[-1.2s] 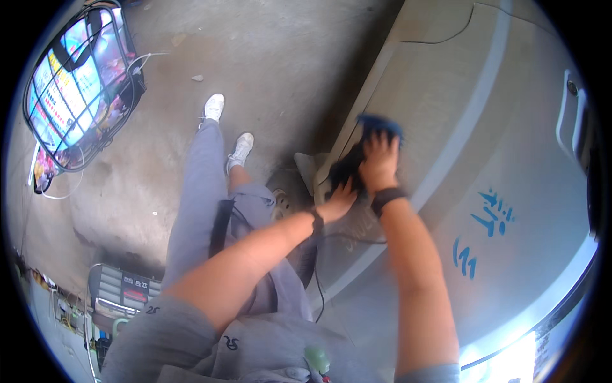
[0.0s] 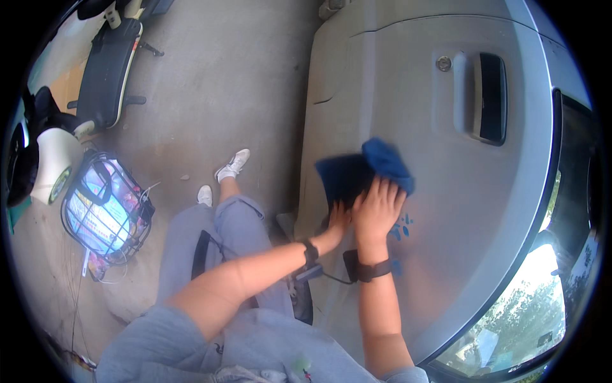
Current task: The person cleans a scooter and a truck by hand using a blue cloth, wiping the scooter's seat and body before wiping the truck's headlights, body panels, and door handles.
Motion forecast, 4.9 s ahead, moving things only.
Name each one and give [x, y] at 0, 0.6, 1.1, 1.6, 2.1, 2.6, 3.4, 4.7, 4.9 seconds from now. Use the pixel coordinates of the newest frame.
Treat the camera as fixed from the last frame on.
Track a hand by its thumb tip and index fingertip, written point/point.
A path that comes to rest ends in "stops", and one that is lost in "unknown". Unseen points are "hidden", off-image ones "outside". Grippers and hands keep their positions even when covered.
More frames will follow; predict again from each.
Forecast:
blue cloth: [363, 172] [407, 100] [483, 97] [491, 25] [376, 20] [349, 14] [428, 2] [337, 39] [331, 84]
left hand: [348, 211]/[339, 200] [396, 145]/[396, 114] [447, 99]/[448, 65] [462, 34]/[456, 10] [387, 52]/[384, 36] [361, 31]/[362, 34] [433, 29]/[437, 18] [348, 73]/[350, 66] [344, 112]/[347, 99]
right hand: [367, 192]/[380, 174] [398, 113]/[428, 96] [489, 124]/[525, 132] [499, 27]/[519, 32] [390, 29]/[398, 17] [368, 27]/[371, 12] [429, 3]/outside [339, 47]/[347, 38] [330, 98]/[341, 89]

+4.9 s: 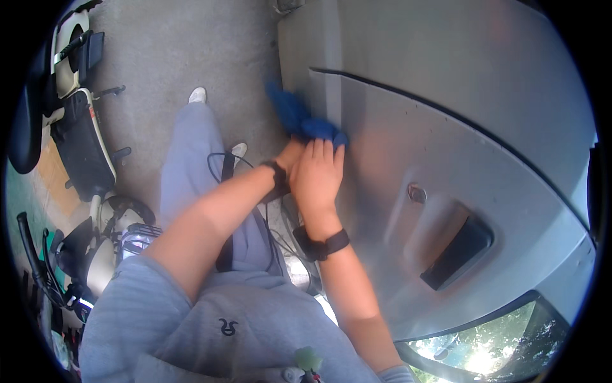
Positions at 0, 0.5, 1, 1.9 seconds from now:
blue cloth: [304, 122] [412, 144] [572, 184] hidden
left hand: [325, 146]/[328, 124] [389, 183]/[400, 145] [508, 200]/[541, 152] unknown
right hand: [300, 162]/[313, 141] [372, 215]/[436, 207] [563, 231]/[586, 239] unknown

